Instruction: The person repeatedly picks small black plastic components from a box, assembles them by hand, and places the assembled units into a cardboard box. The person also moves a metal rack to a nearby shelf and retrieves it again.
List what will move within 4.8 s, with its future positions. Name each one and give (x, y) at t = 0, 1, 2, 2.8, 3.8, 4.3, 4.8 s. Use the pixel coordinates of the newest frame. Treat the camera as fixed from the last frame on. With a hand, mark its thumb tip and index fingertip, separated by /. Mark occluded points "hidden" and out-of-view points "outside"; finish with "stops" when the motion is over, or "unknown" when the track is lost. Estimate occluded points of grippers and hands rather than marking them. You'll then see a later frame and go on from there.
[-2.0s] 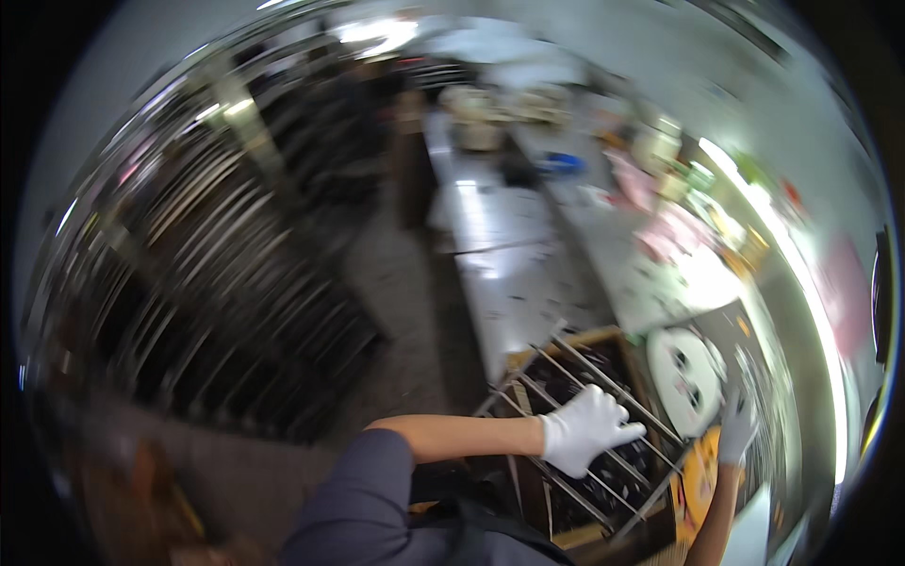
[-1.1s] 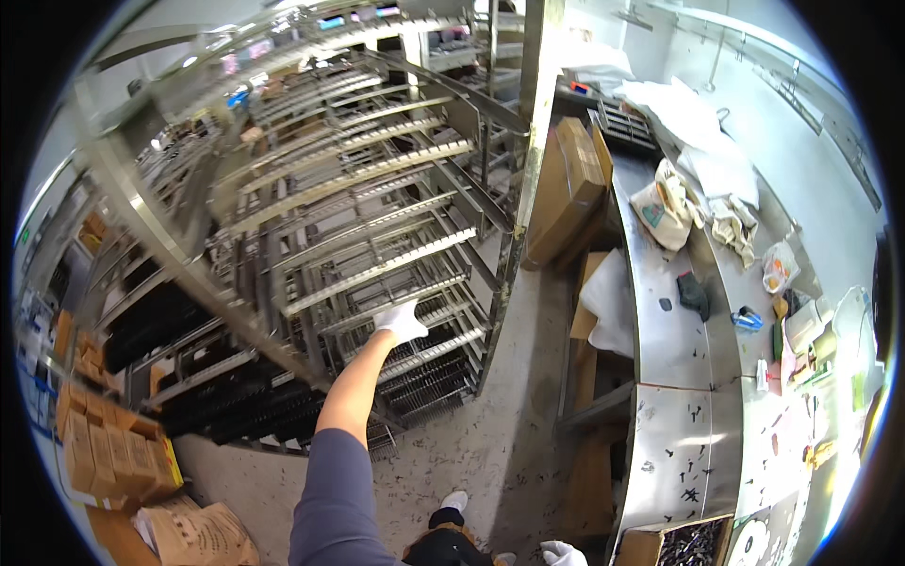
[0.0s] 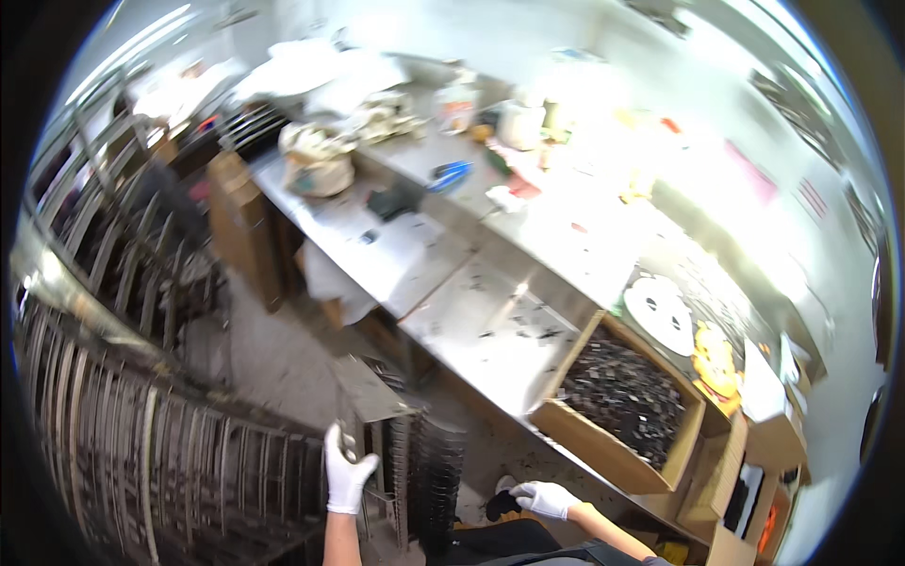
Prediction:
metal rack loaded with black plastic pieces: (407, 460) (650, 302) (652, 280) stops
bunch of black plastic pieces: hidden hidden hidden hidden (667, 327) (668, 354) (657, 389)
left hand: (377, 461)/(341, 424) (625, 265)/(633, 267) (662, 331)/(665, 312) (656, 329)/(661, 320) (658, 324)/(656, 321) (664, 360)/(665, 352) (623, 425)/(602, 424)
right hand: (516, 501)/(512, 492) (681, 370)/(680, 364) (683, 338)/(692, 324) (672, 339)/(674, 332) (654, 346)/(652, 350) (670, 354)/(675, 351) (654, 389)/(648, 395)

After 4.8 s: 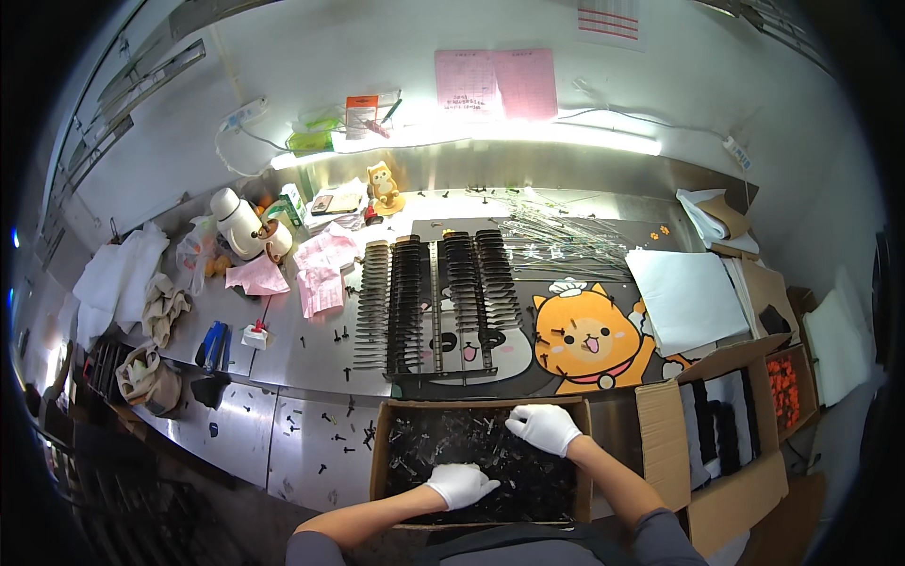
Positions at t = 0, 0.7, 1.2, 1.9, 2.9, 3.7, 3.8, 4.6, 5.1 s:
bunch of black plastic pieces: (515, 422) (491, 327) (491, 318) (489, 330) (501, 409) (497, 462) (503, 466) (484, 287) (483, 298)
left hand: (494, 480)/(476, 485) (491, 340)/(481, 319) (480, 318)/(467, 314) (477, 338)/(476, 325) (500, 415)/(501, 410) (491, 448)/(484, 421) (493, 453)/(485, 428) (476, 302)/(477, 288) (482, 308)/(477, 292)
right hand: (505, 431)/(509, 432) (504, 339)/(495, 312) (502, 336)/(493, 309) (490, 337)/(489, 326) (504, 415)/(498, 403) (497, 471)/(507, 471) (501, 475)/(510, 471) (491, 302)/(493, 284) (485, 298)/(490, 287)

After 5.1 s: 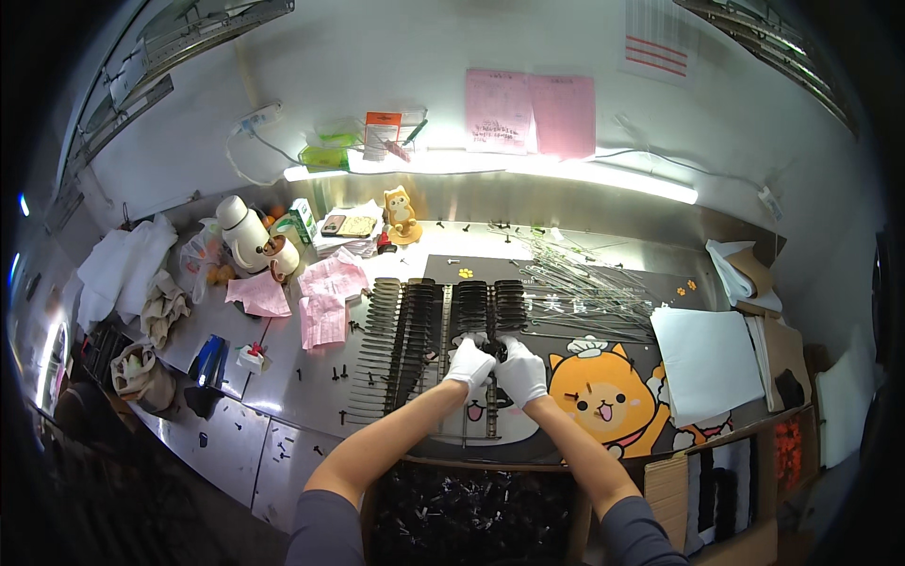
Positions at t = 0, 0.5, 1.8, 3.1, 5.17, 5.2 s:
bunch of black plastic pieces: (493, 350) (510, 394) (498, 496) (502, 303) (495, 511) (494, 517)
left hand: (491, 361)/(487, 342) (493, 390)/(493, 379) (498, 513)/(495, 492) (462, 311)/(477, 305) (481, 519)/(493, 506) (478, 520)/(488, 510)
right hand: (496, 351)/(502, 339) (513, 411)/(501, 401) (503, 496)/(506, 490) (511, 309)/(510, 303) (491, 514)/(491, 500) (485, 519)/(486, 504)

